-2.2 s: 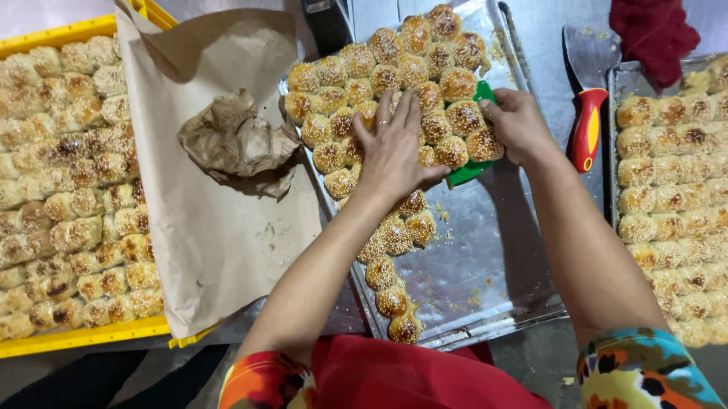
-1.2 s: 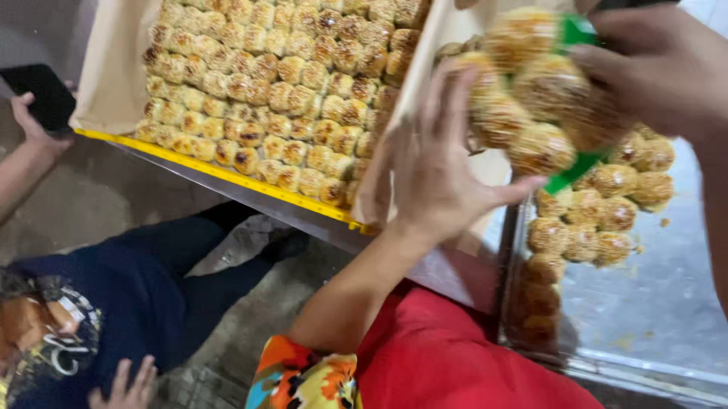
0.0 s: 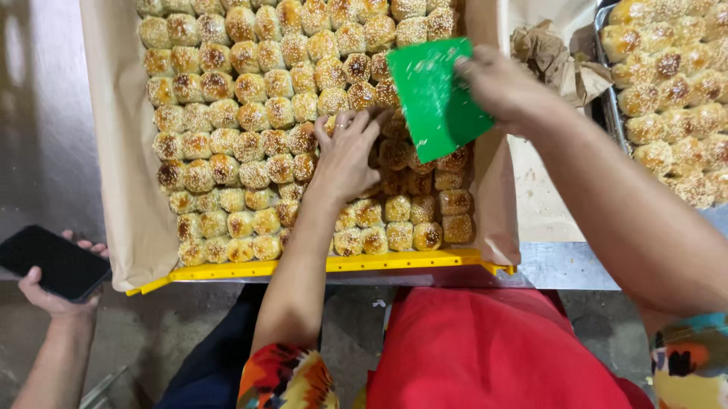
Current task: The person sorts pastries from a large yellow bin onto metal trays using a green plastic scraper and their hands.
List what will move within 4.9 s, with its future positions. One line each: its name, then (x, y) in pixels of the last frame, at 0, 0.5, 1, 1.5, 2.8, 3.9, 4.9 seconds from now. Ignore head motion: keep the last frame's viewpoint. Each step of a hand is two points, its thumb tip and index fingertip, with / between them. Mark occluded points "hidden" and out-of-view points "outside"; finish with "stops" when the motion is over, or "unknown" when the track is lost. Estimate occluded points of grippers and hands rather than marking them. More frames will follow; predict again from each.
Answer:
green plastic scraper: (438, 97) (450, 155) (428, 149) outside outside (699, 214) (714, 216)
clump of about six sesame pastries: (381, 105) (396, 98) (410, 55) (410, 55) hidden hidden hidden
block of six sesame pastries: (688, 176) (688, 176) (688, 176) (688, 176) (688, 176) (681, 173) outside
left hand: (367, 176)/(387, 119) (388, 161)/(408, 98) (393, 149)/(402, 105) (656, 139)/(659, 82) (643, 232)/(635, 142) (649, 221)/(644, 146) (687, 223)/(701, 129)
right hand: (460, 67)/(459, 74) (481, 149)/(466, 142) (476, 122)/(464, 124) outside outside (706, 171)/(688, 163) outside/(722, 155)

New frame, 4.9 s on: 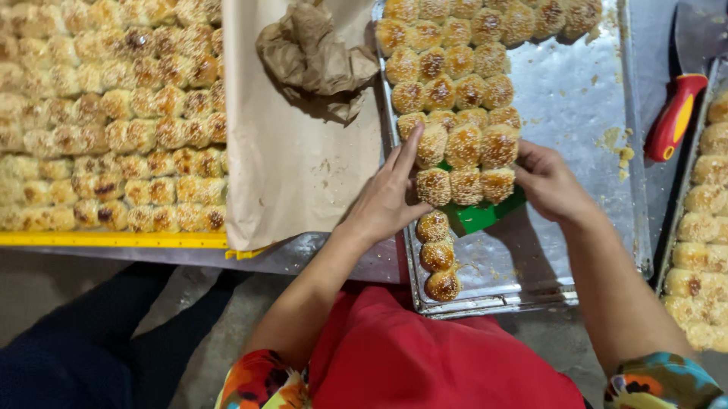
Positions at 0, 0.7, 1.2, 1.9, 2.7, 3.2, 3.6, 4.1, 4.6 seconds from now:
green plastic scraper: (483, 208) (131, 230) (46, 227) (54, 192) (51, 210) (51, 211) (24, 189) outside (528, 260)
block of six sesame pastries: (466, 165) (44, 188) outside outside outside outside outside hidden hidden
left hand: (430, 211)/(415, 120) (30, 258)/outside outside outside outside outside outside outside (395, 310)/(410, 231)
right hand: (501, 165)/(488, 151) (134, 181)/(126, 177) (50, 205)/(55, 201) (48, 173)/(56, 167) (53, 188)/(54, 185) (48, 188)/(45, 182) (25, 173)/(33, 171) outside (550, 248)/(567, 238)

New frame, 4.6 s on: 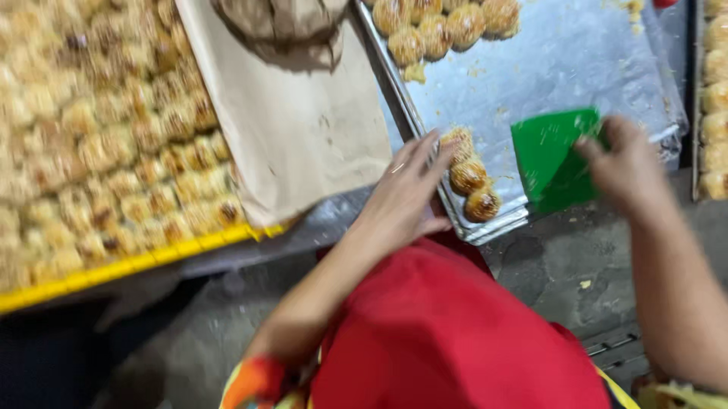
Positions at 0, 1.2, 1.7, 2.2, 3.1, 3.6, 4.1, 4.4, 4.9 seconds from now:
green plastic scraper: (557, 159) (560, 105) (578, 18) (550, 19) (527, 53) (538, 46) (534, 50) (280, 119) (126, 143)
block of four sesame pastries: (480, 14) (480, 14) (480, 14) (480, 14) (504, 13) (514, 3) outside (235, 120) (87, 219)
left hand: (450, 225)/(454, 140) (467, 196)/(461, 107) (485, 56)/(430, 4) (491, 55)/(438, 1) (501, 62)/outside (506, 56)/outside (487, 88)/outside (236, 188)/(124, 141) (97, 246)/(33, 225)
right hand: (578, 140)/(591, 127) (584, 98)/(595, 88) outside outside outside outside outside (232, 79)/(237, 71) (97, 113)/(111, 115)

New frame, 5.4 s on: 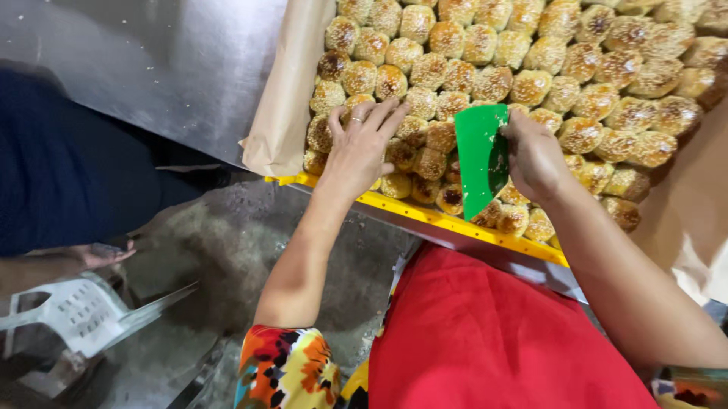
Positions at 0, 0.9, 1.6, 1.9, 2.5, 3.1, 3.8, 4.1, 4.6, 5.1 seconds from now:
green plastic scraper: (482, 157) outside outside outside outside outside outside outside outside outside
block of four sesame pastries: (392, 134) (434, 144) hidden hidden hidden hidden hidden hidden hidden hidden
left hand: (387, 169)/(405, 103) (364, 157)/(359, 109) outside outside outside outside outside outside outside outside
right hand: (516, 116)/(485, 124) outside outside outside outside outside outside outside outside outside

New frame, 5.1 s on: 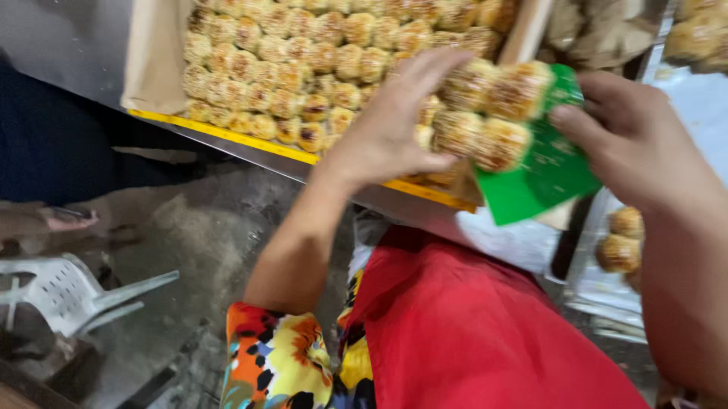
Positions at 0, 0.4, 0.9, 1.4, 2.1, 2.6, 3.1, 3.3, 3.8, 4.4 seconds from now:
green plastic scraper: (540, 159) (404, 137) (376, 152) (406, 136) (450, 153) (520, 221) (517, 211) (522, 195) (593, 225) outside
block of four sesame pastries: (489, 114) (365, 118) (349, 125) (333, 117) (338, 130) (338, 130) (338, 130) (338, 130) hidden hidden
left hand: (452, 163)/(468, 54) (322, 145)/(330, 71) (310, 149)/(323, 87) (317, 149)/(319, 92) (177, 106)/(175, 65) (197, 128)/(202, 76) (241, 131)/(247, 94) (281, 148)/(293, 118) (334, 163)/(340, 133) (364, 144)/(372, 78)
right hand: (563, 120)/(554, 103) (402, 107)/(409, 92) (403, 129)/(390, 128) (427, 123)/(407, 115) (452, 174)/(453, 148) (515, 211)/(520, 202) (526, 218)/(523, 214) (527, 217)/(532, 207) (596, 250)/(598, 246) outside

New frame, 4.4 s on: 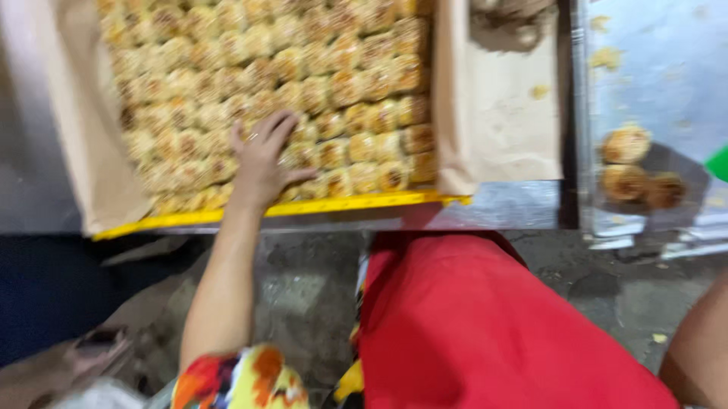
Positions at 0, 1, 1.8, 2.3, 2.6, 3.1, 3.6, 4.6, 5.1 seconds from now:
green plastic scraper: (718, 164) outside outside outside (614, 2) (604, 10) (648, 12) outside outside
left hand: (315, 180)/(291, 121) (547, 39)/outside (597, 47)/outside (564, 4)/outside (559, 9)/outside outside outside outside outside
right hand: (724, 97)/(721, 84) outside outside outside outside outside (667, 21)/(661, 24) outside outside

